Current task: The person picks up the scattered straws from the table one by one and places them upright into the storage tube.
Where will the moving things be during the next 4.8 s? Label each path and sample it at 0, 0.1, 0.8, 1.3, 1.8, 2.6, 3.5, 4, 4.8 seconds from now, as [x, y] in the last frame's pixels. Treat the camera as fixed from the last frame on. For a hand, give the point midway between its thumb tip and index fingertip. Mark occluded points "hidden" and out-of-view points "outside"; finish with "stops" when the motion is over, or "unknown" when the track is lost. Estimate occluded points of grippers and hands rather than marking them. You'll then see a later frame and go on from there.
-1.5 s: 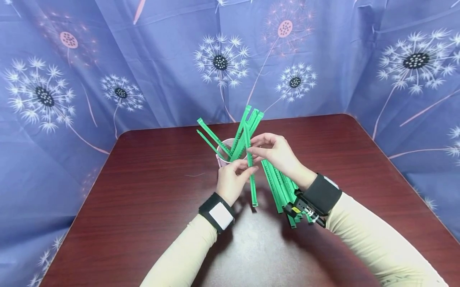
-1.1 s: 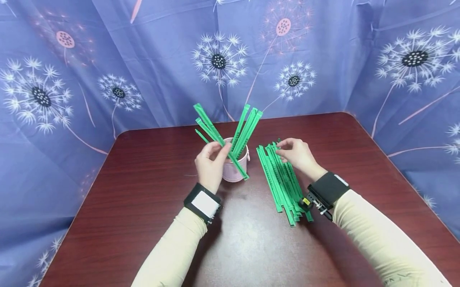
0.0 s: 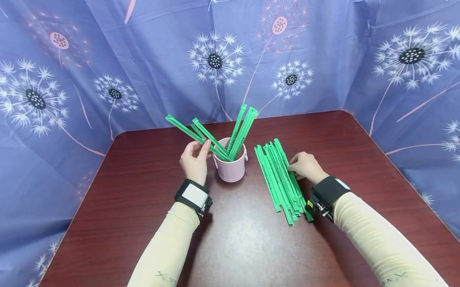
green paper-wrapped straw: [202, 141] [206, 143] [212, 149] [215, 153] [215, 154] [215, 154] hidden hidden hidden
green paper-wrapped straw: hidden hidden [296, 182] [294, 177] [275, 151] [239, 158] [200, 135] [206, 141] [215, 149]
left hand: [210, 141] [212, 143] [215, 147] [215, 148] [217, 151] [230, 144] [188, 127] [199, 133] [211, 144]
right hand: [292, 166] [292, 167] [292, 170] [292, 166] [277, 148] [246, 164] [286, 166] [293, 166] [294, 175]

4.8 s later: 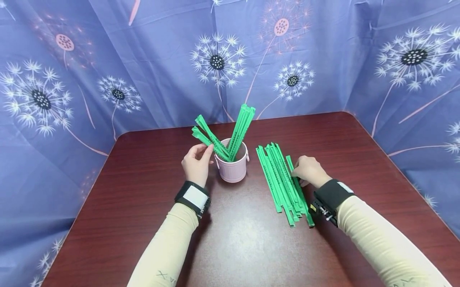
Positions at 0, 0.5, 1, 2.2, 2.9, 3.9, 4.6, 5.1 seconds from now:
green paper-wrapped straw: [300, 190] [298, 187] [274, 164] [207, 137] [215, 150] hidden hidden hidden
green paper-wrapped straw: hidden hidden hidden hidden [292, 178] [241, 158] [197, 126] [216, 147]
left hand: [213, 145] [212, 149] [230, 148] [189, 125] [205, 137] [232, 139] [189, 115] [210, 138]
right hand: [296, 176] [294, 172] [271, 152] [283, 160] [290, 172] [247, 163] [281, 158] [290, 173]

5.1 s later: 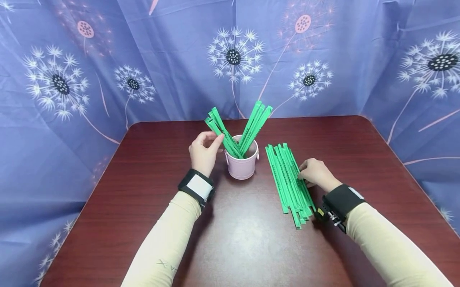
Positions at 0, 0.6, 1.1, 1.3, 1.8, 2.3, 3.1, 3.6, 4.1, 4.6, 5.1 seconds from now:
green paper-wrapped straw: [302, 179] [281, 144] [279, 115] [277, 113] [270, 122] [262, 133] [258, 138] stops
green paper-wrapped straw: hidden hidden hidden hidden hidden hidden hidden hidden hidden [299, 177] [293, 148]
left hand: [222, 134] [241, 143] [237, 150] [240, 150] [242, 152] stops
right hand: [301, 174] [286, 137] [282, 115] [280, 112] [275, 119] [267, 130] [264, 139] [299, 159] [300, 167] [301, 172] [297, 142]

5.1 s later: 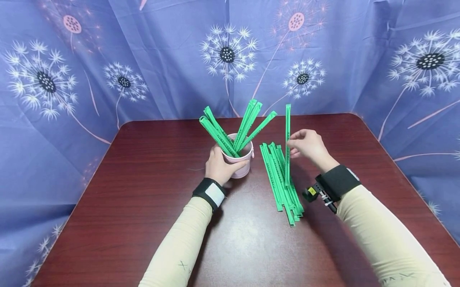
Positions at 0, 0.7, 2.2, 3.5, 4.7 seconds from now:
green paper-wrapped straw: [287, 146] [284, 113] [259, 131] [251, 138] [251, 137]
right hand: [292, 141] [285, 118] [262, 134] [254, 143] [289, 163]

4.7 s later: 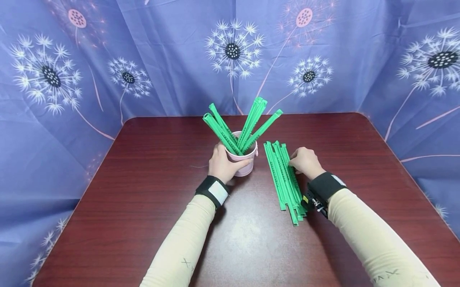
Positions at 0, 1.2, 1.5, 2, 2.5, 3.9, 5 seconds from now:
green paper-wrapped straw: [292, 175] [291, 148] [294, 125] [291, 113] [273, 123] [256, 137] [258, 138]
right hand: [294, 162] [295, 134] [302, 118] [299, 110] [280, 121] [262, 140] [290, 168]

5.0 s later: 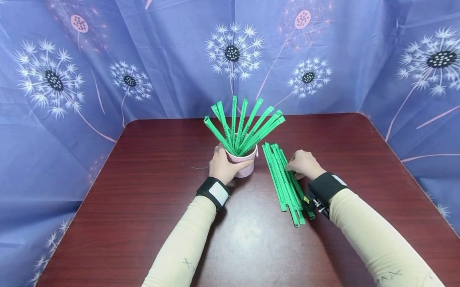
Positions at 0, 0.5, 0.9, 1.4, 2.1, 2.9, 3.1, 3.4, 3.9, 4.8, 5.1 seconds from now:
green paper-wrapped straw: [295, 183] [290, 141] [301, 111] [278, 119] [264, 130] [257, 137] [258, 138] hidden hidden hidden hidden
green paper-wrapped straw: hidden [293, 177] [293, 177] [293, 177] [293, 177] [293, 177] [293, 177] [293, 177] [294, 176] [292, 162] [288, 140]
right hand: [291, 168] [295, 128] [308, 106] [286, 116] [272, 128] [264, 141] [273, 143] [289, 156] [291, 166] [291, 145] [293, 127]

